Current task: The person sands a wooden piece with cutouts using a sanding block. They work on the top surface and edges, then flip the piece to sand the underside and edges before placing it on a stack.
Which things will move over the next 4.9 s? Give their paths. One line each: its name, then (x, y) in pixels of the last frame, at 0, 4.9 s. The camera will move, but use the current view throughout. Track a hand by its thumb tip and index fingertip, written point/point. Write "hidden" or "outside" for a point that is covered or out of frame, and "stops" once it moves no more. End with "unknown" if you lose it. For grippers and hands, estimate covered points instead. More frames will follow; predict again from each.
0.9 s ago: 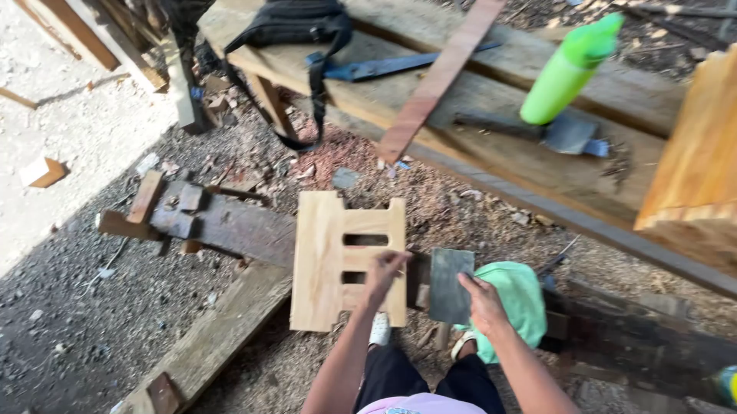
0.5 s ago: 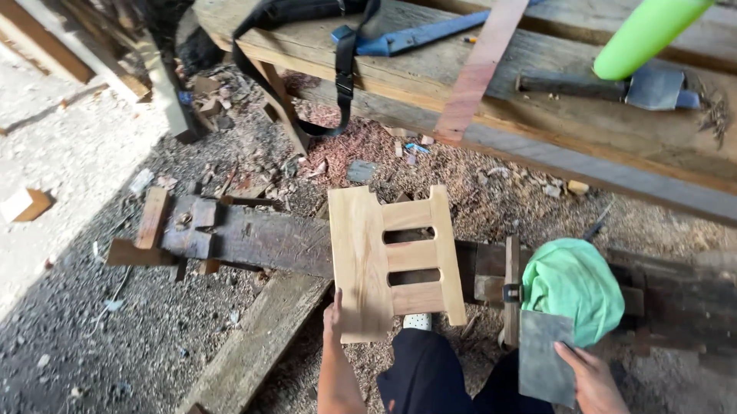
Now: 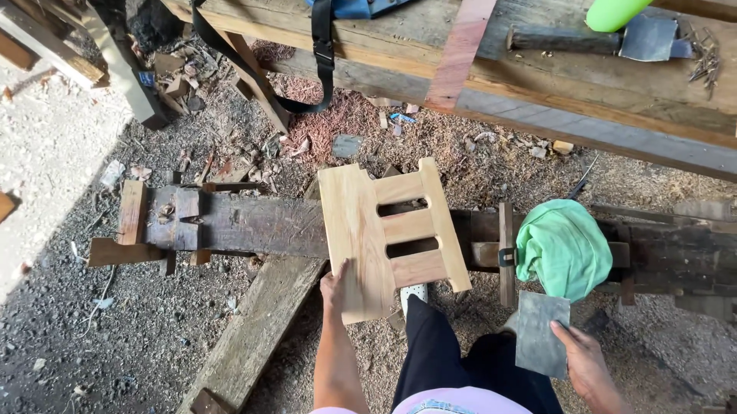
pale wooden panel with slot cutouts: (388, 239) outside
left hand: (348, 261)/(347, 269) outside

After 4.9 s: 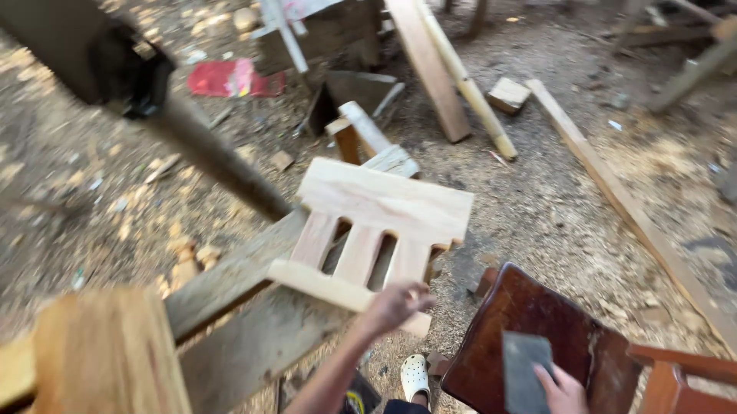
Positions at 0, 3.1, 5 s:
pale wooden panel with slot cutouts: (371, 236) (391, 214) (391, 214)

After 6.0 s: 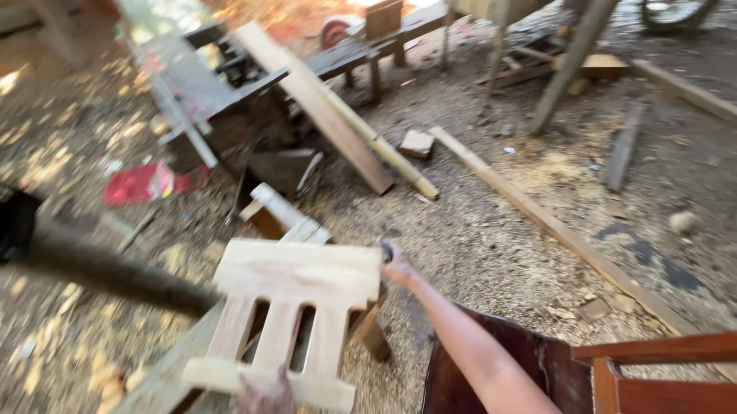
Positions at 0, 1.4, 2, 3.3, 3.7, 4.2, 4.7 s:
pale wooden panel with slot cutouts: (288, 310) (317, 288) (321, 296) (318, 296) (318, 294) stops
small dark sanding block: (386, 252) (399, 310) (348, 225) (370, 263) (360, 242) (386, 276) (385, 274)
left hand: (281, 366)/(239, 377) (304, 259)/(274, 255) (308, 268)/(280, 259) (307, 264)/(279, 255) stops
right hand: (377, 264)/(383, 238) (394, 319)/(405, 287) (343, 227)/(358, 210) (364, 263)/(378, 238) (354, 243)/(369, 225) (381, 279)/(394, 260) (384, 277)/(389, 260)

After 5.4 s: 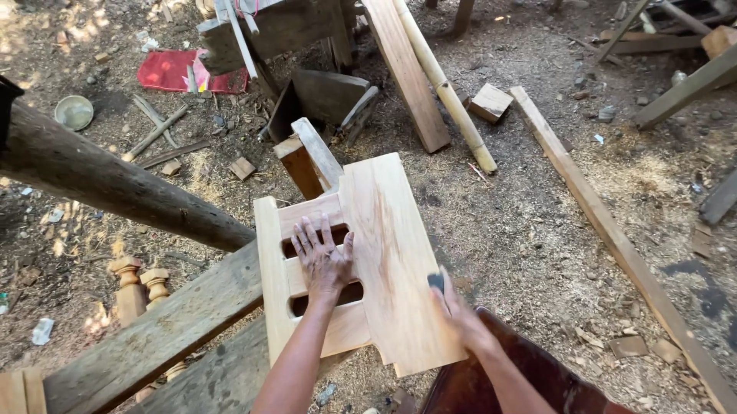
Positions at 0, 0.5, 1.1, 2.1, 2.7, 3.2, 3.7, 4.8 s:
small dark sanding block: (436, 283) (422, 235) (417, 218) (493, 330) (441, 289) (447, 311) (454, 321) (442, 312)
right hand: (431, 283)/(442, 260) (417, 238)/(411, 233) (414, 220)/(412, 209) (494, 316)/(486, 293) (445, 274)/(439, 277) (454, 291)/(453, 289) (463, 298)/(454, 288) (447, 295)/(456, 282)

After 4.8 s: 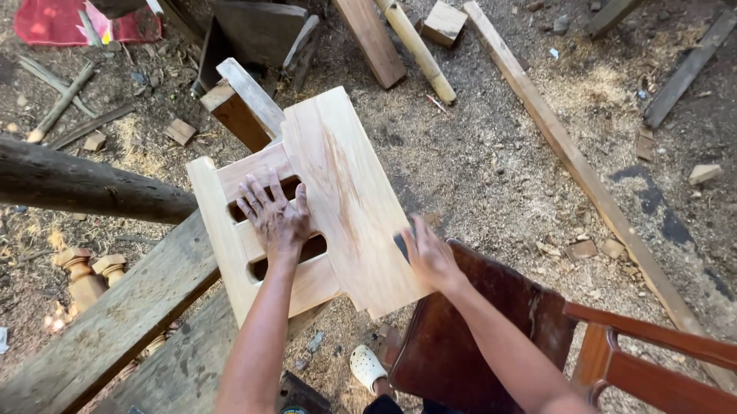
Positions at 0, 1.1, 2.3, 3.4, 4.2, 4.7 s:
pale wooden panel with slot cutouts: (309, 210) (311, 212) (311, 213) (312, 227) stops
small dark sanding block: (403, 245) (415, 242) (391, 204) (418, 255) (366, 154) (350, 136)
left hand: (302, 186)/(266, 168) (301, 188)/(266, 170) (300, 185)/(264, 168) (301, 191)/(266, 171) (303, 201)/(267, 179) (303, 202)/(268, 180)
right hand: (405, 228)/(414, 214) (416, 219)/(400, 208) (392, 185)/(390, 175) (421, 238)/(407, 231) (369, 137)/(353, 144) (355, 117)/(347, 135)

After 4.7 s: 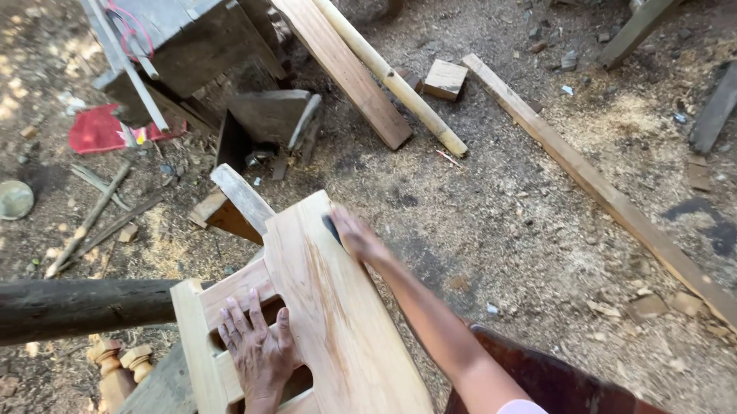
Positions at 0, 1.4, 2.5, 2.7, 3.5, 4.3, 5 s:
small dark sanding block: (333, 229) (349, 247) (366, 294) (325, 202) (352, 271) (336, 231) (336, 219)
right hand: (334, 212)/(332, 227) (332, 255)/(357, 224) (355, 313)/(352, 254) (308, 216)/(320, 175) (347, 254)/(364, 225) (327, 211)/(340, 198) (332, 198)/(324, 219)

